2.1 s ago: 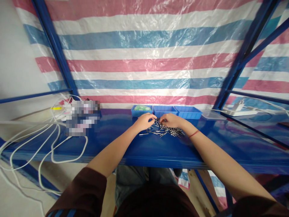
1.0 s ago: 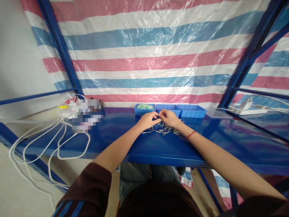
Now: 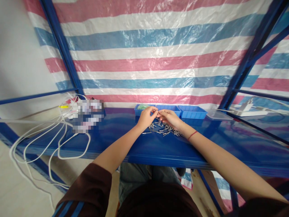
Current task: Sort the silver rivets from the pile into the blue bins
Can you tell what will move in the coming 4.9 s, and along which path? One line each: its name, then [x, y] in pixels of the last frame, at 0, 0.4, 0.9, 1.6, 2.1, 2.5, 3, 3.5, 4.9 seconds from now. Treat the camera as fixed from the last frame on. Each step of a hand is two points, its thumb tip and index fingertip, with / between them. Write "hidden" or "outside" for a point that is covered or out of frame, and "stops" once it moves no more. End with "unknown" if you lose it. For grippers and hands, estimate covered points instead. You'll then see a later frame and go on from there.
silver rivet: [158, 112] [157, 112] [176, 102] hidden hidden hidden hidden hidden hidden
silver rivet: hidden hidden hidden hidden hidden hidden [159, 122] [159, 122] [159, 114]
left hand: [157, 112]/[158, 111] [156, 113]/[158, 113] [157, 116]/[159, 113] [157, 121]/[160, 120] [158, 122]/[160, 121] [158, 122]/[160, 122] [158, 122]/[159, 123] [158, 123]/[159, 123] [159, 114]/[160, 116]
right hand: [158, 112]/[158, 114] [158, 112]/[159, 113] [175, 103]/[175, 102] [162, 122]/[161, 122] [163, 123]/[161, 123] [163, 122]/[161, 123] [161, 122]/[158, 123] [162, 123]/[159, 120] [158, 112]/[159, 112]

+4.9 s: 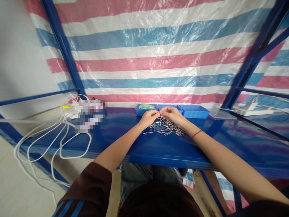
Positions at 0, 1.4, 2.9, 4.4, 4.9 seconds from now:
silver rivet: [160, 113] [172, 108] hidden hidden hidden
left hand: [160, 114]/[162, 115] [160, 120]/[162, 119] [161, 123]/[163, 121] [161, 124]/[162, 123] [161, 121]/[161, 120]
right hand: [160, 112]/[160, 112] [172, 110]/[170, 111] [166, 122]/[167, 122] [165, 122]/[164, 121] [162, 116]/[163, 117]

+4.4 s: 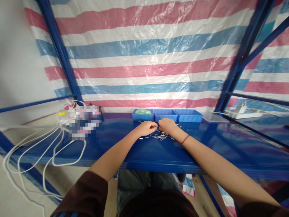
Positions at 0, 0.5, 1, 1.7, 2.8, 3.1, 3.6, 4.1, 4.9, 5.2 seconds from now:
silver rivet: hidden hidden hidden hidden hidden hidden hidden [156, 124] [154, 117] [154, 116]
left hand: [156, 129]/[158, 128] [157, 126]/[157, 125] [157, 122]/[157, 124] [156, 120]/[156, 122] [150, 124]/[154, 123] [151, 122]/[155, 122] [152, 124]/[155, 123] [154, 125]/[157, 125] [154, 115]/[154, 116] [153, 115]/[154, 115]
right hand: [161, 126]/[160, 126] [158, 121]/[158, 122] [156, 118]/[156, 119] [158, 119]/[156, 121] unknown

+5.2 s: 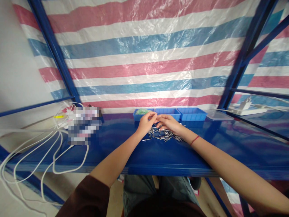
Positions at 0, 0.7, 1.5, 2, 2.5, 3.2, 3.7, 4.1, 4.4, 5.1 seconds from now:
silver rivet: [157, 116] [158, 116] [179, 116] hidden hidden hidden hidden hidden hidden hidden
silver rivet: hidden hidden hidden hidden hidden hidden hidden [152, 130] [157, 118] [159, 116]
left hand: [156, 115]/[157, 115] [156, 117]/[157, 118] [160, 125]/[162, 127] [161, 126]/[163, 128] [161, 129]/[165, 128] [153, 126]/[161, 120] [146, 120]/[151, 116] [148, 120]/[152, 118] [153, 118]/[156, 116] [158, 116]/[159, 116]
right hand: [156, 118]/[155, 120] [159, 115]/[160, 116] [179, 119]/[179, 121] [186, 126]/[185, 127] [176, 130]/[172, 126] [184, 123]/[177, 121] [178, 121]/[174, 121] [155, 131]/[151, 132] [159, 121]/[157, 121] [159, 117]/[159, 120]

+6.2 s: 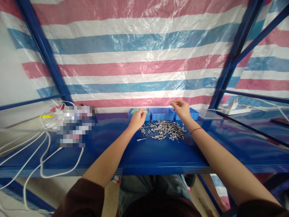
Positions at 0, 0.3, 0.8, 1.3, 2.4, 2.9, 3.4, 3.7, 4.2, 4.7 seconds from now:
silver rivet: hidden hidden [146, 128] [150, 123] [153, 117] [156, 111] hidden hidden hidden hidden
silver rivet: hidden hidden hidden hidden hidden hidden hidden hidden [147, 129] [150, 120]
left hand: [146, 113]/[147, 110] [141, 120]/[145, 121] [141, 123]/[146, 123] [147, 124]/[149, 125] [153, 118]/[152, 118] [151, 116]/[151, 117] [141, 124]/[145, 124] [142, 128]/[145, 130] [143, 129]/[144, 130] [149, 120]/[149, 123]
right hand: [170, 103]/[170, 104] [165, 111]/[165, 111] [149, 129]/[144, 131] [153, 124]/[151, 126] [155, 118]/[153, 117] [160, 112]/[157, 113] [168, 111]/[169, 110] [155, 121]/[153, 122] [148, 130]/[148, 133] [151, 121]/[151, 122]

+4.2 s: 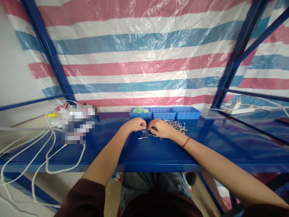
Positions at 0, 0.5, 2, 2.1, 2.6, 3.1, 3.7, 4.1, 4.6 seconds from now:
silver rivet: [149, 128] [151, 119] [170, 110] hidden hidden hidden hidden hidden hidden
silver rivet: hidden hidden [151, 122] [150, 123] [144, 131] [146, 126] [154, 115] stops
left hand: [144, 128]/[146, 129] [150, 119]/[150, 122] [150, 123]/[151, 122] [147, 124]/[149, 122] [141, 131]/[144, 130] [146, 127]/[145, 128] [155, 115]/[156, 116] [156, 118]/[156, 117] [155, 117]/[153, 117]
right hand: [150, 129]/[149, 131] [152, 120]/[152, 121] [169, 110]/[170, 111] [169, 110]/[170, 110] [161, 115]/[160, 117] [157, 118]/[155, 121] [155, 114]/[154, 115] [154, 114]/[155, 116] [154, 116]/[152, 116]

